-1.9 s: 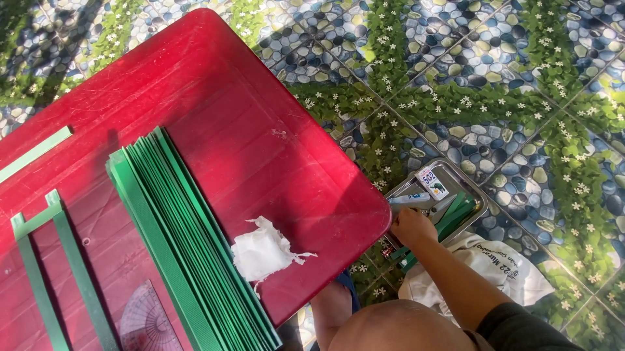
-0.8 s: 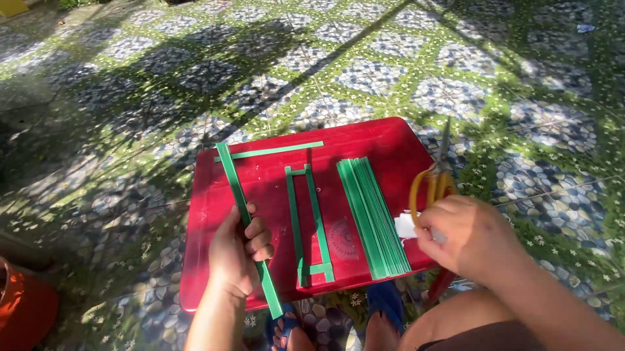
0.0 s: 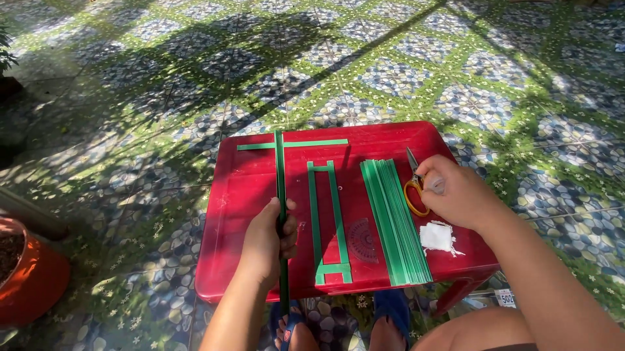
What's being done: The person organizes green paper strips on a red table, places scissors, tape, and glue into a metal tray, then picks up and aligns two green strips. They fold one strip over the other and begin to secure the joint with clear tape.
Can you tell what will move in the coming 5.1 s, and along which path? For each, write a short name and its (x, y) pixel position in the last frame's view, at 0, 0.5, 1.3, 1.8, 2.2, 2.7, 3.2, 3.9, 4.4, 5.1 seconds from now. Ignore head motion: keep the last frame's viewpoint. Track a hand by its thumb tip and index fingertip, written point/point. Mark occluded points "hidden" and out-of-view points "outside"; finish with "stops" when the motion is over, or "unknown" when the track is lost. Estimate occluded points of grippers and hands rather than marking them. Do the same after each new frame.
small roll of clear tape: (436, 183) (392, 197) (348, 227) (340, 225) (347, 229) (341, 230) (339, 229) (345, 234) (349, 237) (348, 238)
small bunch of green paper strips: (282, 222) (269, 214) (269, 225) stops
left hand: (274, 201)/(293, 208) (271, 214)/(264, 207) (344, 226)/(350, 222) (343, 228)/(340, 210) (346, 225)/(344, 218) (339, 224)/(344, 222) (341, 225)/(337, 224) (340, 227)/(341, 221) (347, 230)/(345, 227) (346, 231)/(344, 228)
right hand: (424, 196)/(420, 175) (386, 213)/(382, 188) (345, 242)/(341, 211) (343, 242)/(343, 214) (342, 246)/(341, 216) (340, 247)/(340, 221) (340, 246)/(342, 219) (338, 253)/(343, 224) (336, 259)/(351, 234) (338, 258)/(353, 236)

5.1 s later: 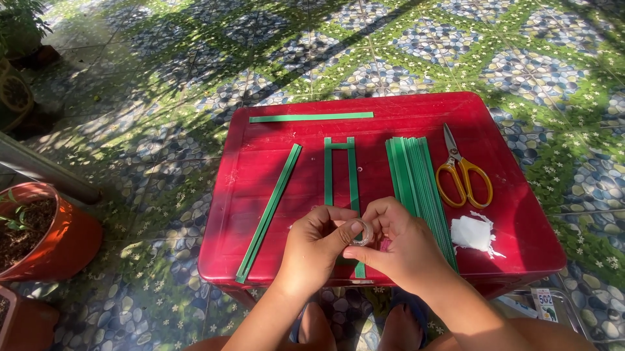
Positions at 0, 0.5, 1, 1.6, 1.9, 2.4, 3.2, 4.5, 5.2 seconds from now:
right hand: (347, 254)/(366, 230) (346, 251)/(371, 228) (347, 251)/(378, 249) (346, 258)/(369, 235) (347, 257)/(365, 227) (347, 254)/(376, 239) (347, 256)/(367, 225) stops

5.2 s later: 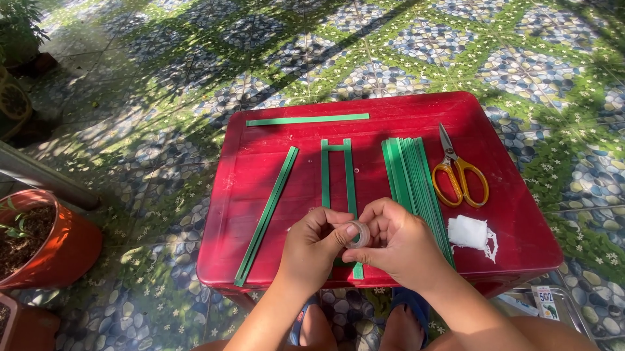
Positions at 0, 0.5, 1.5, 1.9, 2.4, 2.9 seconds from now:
small roll of clear tape: (357, 234) (355, 233) (356, 231) (362, 217) (364, 219) (359, 227)
left hand: (354, 226)/(352, 223) (352, 226)/(350, 223) (350, 224)/(347, 219) (351, 223)/(351, 214) (351, 223)/(351, 222) (343, 222)/(341, 239)
right hand: (344, 258)/(362, 227) (343, 256)/(370, 243) (345, 252)/(367, 225) (359, 231)/(362, 218) (361, 229)/(364, 216) (357, 237)/(356, 223)

